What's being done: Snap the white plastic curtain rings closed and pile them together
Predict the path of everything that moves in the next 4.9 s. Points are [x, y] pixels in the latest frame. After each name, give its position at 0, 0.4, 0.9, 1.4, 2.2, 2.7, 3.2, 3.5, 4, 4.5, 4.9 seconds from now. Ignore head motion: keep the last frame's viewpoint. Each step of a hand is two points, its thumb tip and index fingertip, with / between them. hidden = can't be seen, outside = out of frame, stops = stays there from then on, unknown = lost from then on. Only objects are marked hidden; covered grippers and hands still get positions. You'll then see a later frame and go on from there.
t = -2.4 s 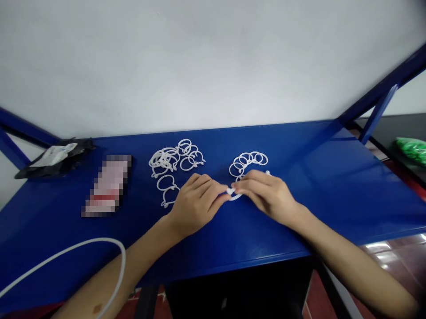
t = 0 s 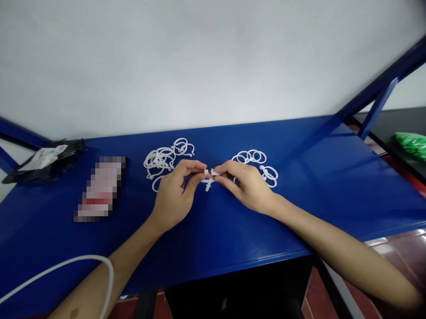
white plastic curtain ring: [210, 175] [212, 181] [217, 185] [222, 175] [218, 189] [264, 162] stops
white plastic curtain ring: [208, 183] [215, 186] [207, 191] [200, 182] [192, 175] [192, 175] [192, 175] [192, 175] [198, 178] [221, 193] [220, 192]
left hand: [202, 172]/[204, 167] [204, 181]/[218, 178] [208, 180]/[215, 182] [200, 172]/[209, 172] [212, 185]/[219, 181] [199, 170]/[202, 164] [197, 173]/[196, 168] [193, 172]/[195, 168] [196, 171]/[196, 172] [220, 191]/[218, 179] [219, 188]/[219, 184]
right hand: [217, 177]/[212, 176] [219, 180]/[215, 178] [225, 187]/[220, 184] [233, 178]/[224, 174] [226, 193]/[221, 192] [262, 154]/[256, 155] [262, 157]/[258, 161] [267, 152]/[261, 156] [262, 152]/[258, 155] [228, 198]/[228, 192] [246, 171]/[248, 168]

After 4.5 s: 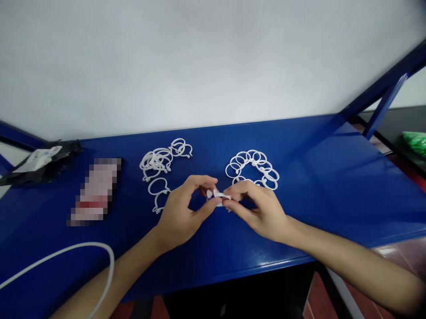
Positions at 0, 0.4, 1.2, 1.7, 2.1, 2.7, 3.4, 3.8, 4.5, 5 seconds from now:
white plastic curtain ring: [219, 198] [218, 195] [214, 194] [214, 194] [214, 194] [216, 194] [222, 198] [227, 195] [268, 170] [265, 167]
left hand: [218, 196]/[215, 183] [217, 192]/[217, 187] [214, 189]/[215, 185] [214, 188]/[215, 184] [215, 188]/[216, 185] [218, 190]/[219, 187] [218, 197]/[222, 196] [217, 197]/[225, 194] [178, 159]/[180, 158] [171, 156]/[173, 155]
right hand: [226, 203]/[226, 197] [245, 174]/[248, 171] [263, 169]/[264, 156] [265, 172]/[262, 154] [265, 171]/[262, 152] [266, 156]/[267, 145] [228, 203]/[226, 200] [237, 197]/[231, 193] [266, 166]/[264, 168] [265, 165]/[262, 164]

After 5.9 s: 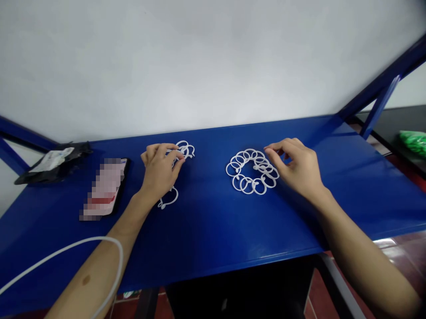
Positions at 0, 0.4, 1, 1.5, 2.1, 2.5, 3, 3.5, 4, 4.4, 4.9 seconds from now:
white plastic curtain ring: [185, 152] [221, 182] [225, 189] [225, 200] [239, 177] [247, 170] [249, 171] stops
white plastic curtain ring: hidden [187, 153] [187, 153] [187, 153] [187, 153] [187, 153] [187, 153] [187, 153] [187, 153] [187, 153] [188, 162]
left hand: [183, 158]/[183, 160] [206, 185]/[215, 193] [218, 189]/[219, 190] [219, 196]/[226, 203] [204, 176]/[207, 168] [191, 168]/[191, 156] [191, 168]/[189, 158] [191, 169]/[191, 159] [192, 169]/[191, 160] [192, 169]/[191, 159] [190, 168]/[192, 165]
right hand: [269, 150]/[266, 153] [229, 192]/[226, 185] [230, 200]/[227, 197] [231, 206]/[227, 208] [242, 181]/[239, 177] [250, 168]/[249, 168] [248, 174]/[248, 172] [249, 176]/[249, 175] [245, 179]/[243, 175] [246, 176]/[243, 177] [252, 165]/[247, 166]

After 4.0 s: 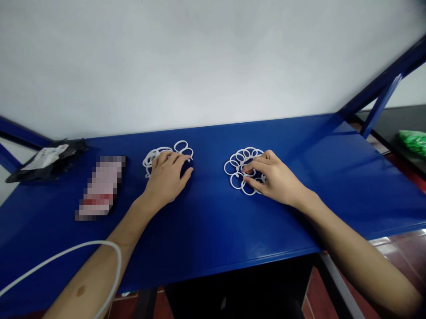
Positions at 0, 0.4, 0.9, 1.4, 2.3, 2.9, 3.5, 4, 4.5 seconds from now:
white plastic curtain ring: [186, 153] [186, 153] [187, 160] [222, 187] [227, 193] [251, 171] [250, 169] stops
white plastic curtain ring: [180, 146] [180, 146] [180, 146] [180, 146] [180, 146] [180, 146] [198, 167] [223, 195] [225, 201]
left hand: [191, 167]/[191, 158] [191, 168]/[190, 157] [189, 166]/[191, 163] [214, 189]/[218, 192] [219, 195]/[226, 190] [189, 169]/[190, 164] [201, 175]/[201, 175] [220, 193]/[225, 190] [224, 198]/[230, 205]
right hand: [245, 178]/[243, 174] [246, 175]/[244, 176] [253, 164]/[247, 164] [231, 196]/[225, 184] [232, 198]/[231, 196] [248, 173]/[247, 173] [243, 180]/[238, 175] [227, 203]/[228, 200] [232, 205]/[228, 208]

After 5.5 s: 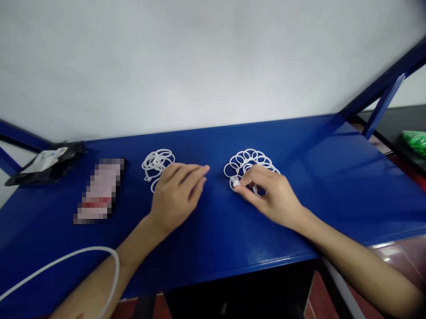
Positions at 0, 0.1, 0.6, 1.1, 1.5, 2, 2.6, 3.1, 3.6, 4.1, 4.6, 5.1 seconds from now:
white plastic curtain ring: [236, 183] [248, 170] [247, 170] [251, 170] [251, 171] [251, 171] [251, 171] [251, 171] [251, 171] [251, 171] hidden hidden
white plastic curtain ring: hidden hidden hidden hidden [170, 164] [202, 174] [223, 201] [222, 200] [223, 196] [221, 205] [251, 169] [251, 168]
white plastic curtain ring: hidden hidden hidden hidden hidden [202, 181] [216, 194] [216, 193] [209, 194] [199, 181] [200, 182] [206, 187]
left hand: [201, 179]/[210, 168] [180, 167]/[188, 157] [161, 171]/[165, 168] [165, 168]/[167, 171] [168, 167]/[170, 169] [197, 177]/[202, 173] [215, 202]/[221, 205] [216, 201]/[221, 202] [217, 201]/[219, 188] [202, 172]/[199, 177] [205, 177]/[202, 182] [210, 181]/[207, 187]
right hand: [238, 187]/[242, 189] [246, 173]/[254, 181] [241, 174]/[251, 175] [256, 172]/[253, 175] [260, 168]/[255, 169] [227, 202]/[220, 187] [226, 205]/[223, 204] [227, 203]/[224, 204] [230, 198]/[226, 197] [228, 210]/[225, 208] [253, 168]/[251, 167] [246, 181]/[238, 175]

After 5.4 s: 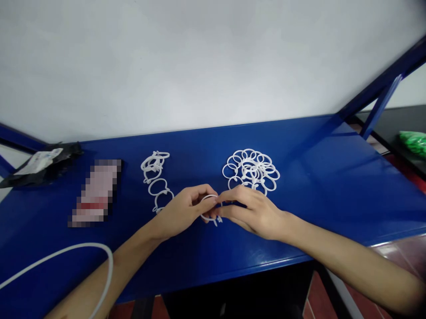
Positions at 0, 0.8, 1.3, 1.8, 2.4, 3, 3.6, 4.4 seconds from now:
white plastic curtain ring: [211, 209] [224, 211] [231, 187] [241, 176] [237, 183] stops
white plastic curtain ring: hidden hidden hidden hidden [152, 164] [149, 160] [223, 195] [223, 207]
left hand: [222, 196]/[220, 206] [218, 207]/[224, 216] [193, 175]/[198, 168] [162, 161]/[161, 158] [158, 164]/[157, 158] [154, 157]/[156, 148] [216, 198]/[214, 190] [219, 203]/[220, 208]
right hand: [227, 211]/[216, 213] [229, 215]/[227, 217] [235, 188]/[234, 186] [242, 174]/[239, 174] [244, 173]/[241, 173] [241, 179]/[238, 177] [232, 200]/[231, 189] [232, 211]/[223, 206]

